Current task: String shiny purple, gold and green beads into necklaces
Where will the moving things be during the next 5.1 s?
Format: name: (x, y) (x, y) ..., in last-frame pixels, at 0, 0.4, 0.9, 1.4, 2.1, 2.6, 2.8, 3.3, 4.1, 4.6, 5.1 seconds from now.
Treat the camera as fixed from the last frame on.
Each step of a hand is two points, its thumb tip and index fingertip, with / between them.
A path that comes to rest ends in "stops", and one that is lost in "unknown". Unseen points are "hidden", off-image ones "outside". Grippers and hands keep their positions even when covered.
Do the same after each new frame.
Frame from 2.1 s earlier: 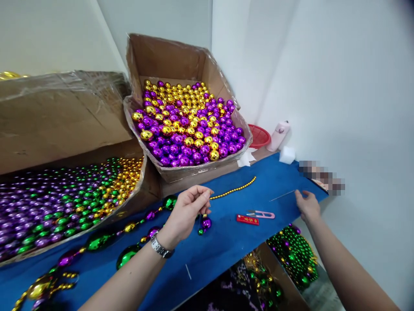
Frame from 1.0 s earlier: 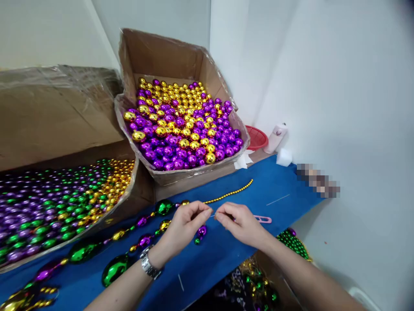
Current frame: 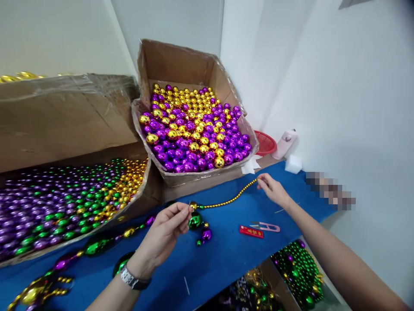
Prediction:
purple, gold and green bead necklace: (139, 230) (116, 246) (91, 274) (58, 295) outside (88, 291) (84, 284) (103, 263) (97, 265) (99, 263) (97, 266)
long white thread: hidden hidden hidden hidden (200, 198) (152, 301) (153, 298) (237, 216) stops
left hand: (189, 208)/(190, 215) (199, 209)/(199, 215) (209, 237)/(211, 241) (211, 217)/(209, 224) (203, 230)/(198, 237) unknown
right hand: (257, 182)/(255, 181) (224, 217)/(205, 206) (201, 225)/(193, 221) (224, 182)/(218, 194) unknown

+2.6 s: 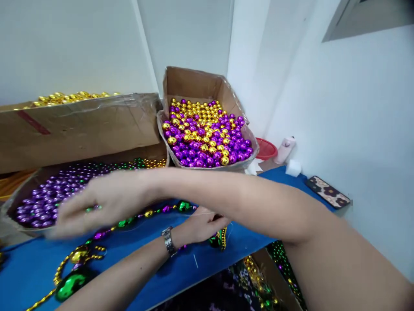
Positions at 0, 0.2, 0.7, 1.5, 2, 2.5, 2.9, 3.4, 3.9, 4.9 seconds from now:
long white thread: (188, 214) (187, 217) (238, 189) stops
right hand: (72, 214)/(82, 217) (150, 203)/(147, 198) (217, 200)/(218, 206) (208, 212)/(201, 223) (212, 217)/(213, 223) (205, 212)/(198, 221) (206, 212)/(208, 221) (208, 210)/(207, 220) (229, 190)/(227, 197) (215, 198)/(212, 197)

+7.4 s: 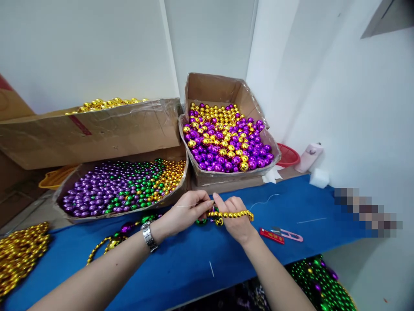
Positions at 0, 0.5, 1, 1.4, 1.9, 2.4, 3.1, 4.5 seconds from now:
purple, gold and green bead necklace: (201, 220) (200, 218) (165, 224) (167, 225) (162, 226) (163, 221) (162, 221) (168, 219)
left hand: (218, 203)/(210, 214) (211, 198)/(210, 206) (206, 216)/(207, 223) (204, 231)/(205, 238) (189, 223)/(191, 233) (190, 224)/(193, 223) (187, 230)/(189, 238) (179, 220)/(176, 232)
right hand: (218, 209)/(212, 197) (225, 217)/(228, 200) (221, 231)/(215, 231) (209, 225)/(204, 223) (211, 209)/(210, 215) (204, 217)/(202, 221) (197, 219)/(196, 221) (223, 216)/(225, 226)

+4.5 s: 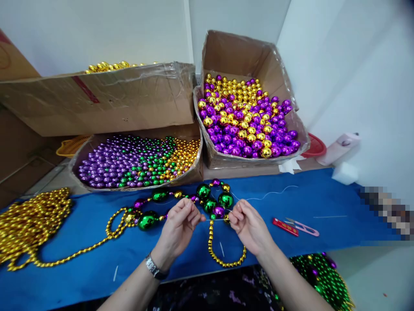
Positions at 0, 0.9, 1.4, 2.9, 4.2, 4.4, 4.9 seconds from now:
purple, gold and green bead necklace: (181, 200) (181, 201) (181, 201) (182, 203) (190, 205) (189, 208) (195, 198)
left hand: (193, 203)/(190, 215) (206, 209)/(209, 215) (205, 208)/(207, 213) (200, 206)/(200, 214) (231, 228)/(227, 210) (222, 215)/(219, 199) (223, 204)/(220, 193)
right hand: (240, 203)/(242, 213) (215, 196)/(208, 190) (215, 214)/(211, 217) (246, 204)/(244, 214) (218, 193)/(216, 201) (227, 174)/(221, 182) (270, 200)/(266, 196)

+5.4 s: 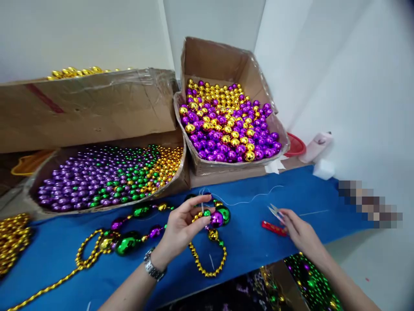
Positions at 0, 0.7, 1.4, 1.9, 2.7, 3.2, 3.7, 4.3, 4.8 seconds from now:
purple, gold and green bead necklace: (162, 223) (168, 221) (170, 223) (189, 225) (167, 220) (163, 220) (165, 212) (166, 210) (165, 214)
pink thread snips: (278, 215) (222, 215) (226, 218) (270, 208) (282, 216) stops
red lighter: (274, 229) (274, 229) (274, 229) (274, 229) (244, 210) (222, 200) (219, 193) (218, 192) (229, 194)
left hand: (210, 218)/(210, 198) (216, 223)/(218, 202) (216, 225)/(225, 205) (205, 211)/(199, 185) (214, 219)/(214, 197) (213, 218)/(213, 193) (214, 213)/(215, 180) (214, 212)/(215, 177) (218, 210)/(215, 178)
right hand: (284, 219)/(274, 213) (224, 217)/(219, 219) (227, 220)/(224, 225) (269, 208)/(268, 204) (250, 211)/(240, 207) (221, 204)/(220, 205) (214, 200)/(220, 200) (215, 197)/(220, 199) (228, 202)/(227, 193)

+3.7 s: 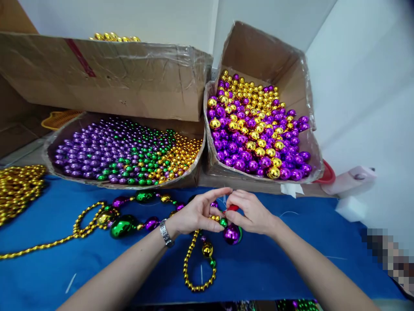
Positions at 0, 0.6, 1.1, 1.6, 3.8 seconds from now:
purple, gold and green bead necklace: (169, 212) (170, 209) (168, 216) (195, 282) hidden
red lighter: (233, 209) (232, 208) (243, 211) (268, 261) (269, 260)
left hand: (222, 231)/(230, 191) (223, 229)/(231, 187) (229, 230)/(232, 188) (290, 205)/(276, 136) (188, 249)/(198, 268)
right hand: (225, 214)/(230, 215) (227, 210)/(230, 213) (239, 221)/(240, 209) (254, 255)/(251, 237) outside

